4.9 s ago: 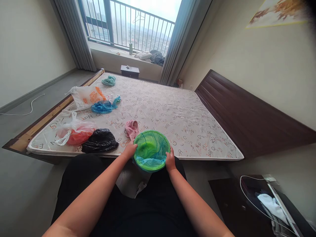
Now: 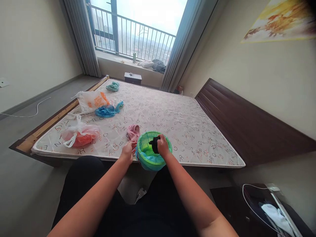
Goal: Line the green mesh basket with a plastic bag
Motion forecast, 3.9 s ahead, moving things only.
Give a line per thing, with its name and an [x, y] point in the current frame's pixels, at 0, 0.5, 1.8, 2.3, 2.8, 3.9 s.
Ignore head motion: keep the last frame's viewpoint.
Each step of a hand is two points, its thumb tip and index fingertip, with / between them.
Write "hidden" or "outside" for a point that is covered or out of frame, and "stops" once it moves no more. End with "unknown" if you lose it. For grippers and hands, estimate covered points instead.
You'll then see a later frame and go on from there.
green mesh basket: [154, 151] [155, 150] [145, 144] stops
translucent blue liner bag: [152, 160] [153, 160] [146, 153] [154, 149] [154, 150] [146, 156]
black plastic bag: [155, 144] [150, 153] [144, 146] stops
left hand: [134, 143]/[134, 142] [140, 144]/[138, 148] [126, 139]/[127, 138] [155, 161]/[154, 156] [152, 156]/[149, 151] [120, 142]/[126, 143]
right hand: [159, 140]/[156, 138] [150, 155]/[150, 154] [164, 143]/[161, 140] [162, 143]/[163, 140] [160, 140]/[162, 135] [167, 152]/[162, 150]

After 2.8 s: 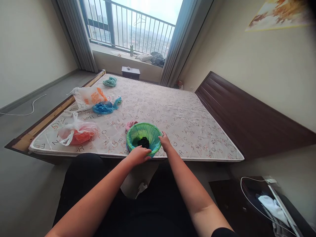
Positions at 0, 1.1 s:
translucent blue liner bag: [153, 146] [145, 152]
left hand: [151, 153]/[148, 148] [118, 139]/[124, 140]
right hand: [159, 136]/[161, 131] [166, 147]/[161, 146]

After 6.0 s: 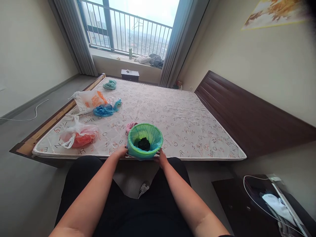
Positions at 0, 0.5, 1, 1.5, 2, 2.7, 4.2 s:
green mesh basket: [145, 142] [145, 141] [145, 140] [146, 140] [144, 141] [142, 142] [138, 146]
translucent blue liner bag: [146, 153] [144, 152] [144, 152] [145, 152] [146, 153] [143, 154] [141, 159]
left hand: [131, 151]/[130, 150] [127, 145]/[124, 147] [124, 139]/[122, 143] [125, 136]/[128, 133] [134, 140]/[125, 128] [129, 140]/[125, 128] [124, 145]/[117, 134]
right hand: [161, 147]/[155, 149] [161, 148]/[155, 149] [162, 148]/[156, 149] [162, 146]/[157, 147] [157, 147]/[154, 147] [153, 146]/[155, 147] [153, 151]/[154, 149]

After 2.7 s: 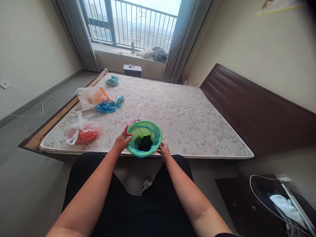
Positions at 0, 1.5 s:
left hand: [131, 137]/[127, 125] [126, 142]/[119, 131]

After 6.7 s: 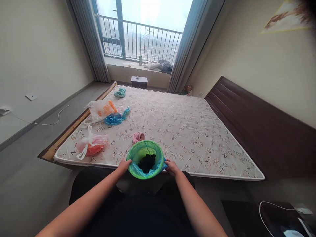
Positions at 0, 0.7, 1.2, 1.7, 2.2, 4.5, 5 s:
green mesh basket: [146, 159] [146, 163] [151, 166] [148, 167] [149, 167] [149, 172] [148, 163]
translucent blue liner bag: [148, 172] [151, 173] [152, 175] [150, 173] [150, 176] [149, 182] [148, 176]
left hand: [131, 160]/[131, 159] [132, 162]/[133, 160] [135, 162]/[137, 158] [134, 159]/[137, 152] unknown
right hand: [162, 161]/[164, 160] [169, 154]/[169, 153] [161, 144]/[162, 140] [161, 152]/[161, 153] [157, 147]/[155, 148] [164, 173]/[162, 171] [163, 164]/[164, 165]

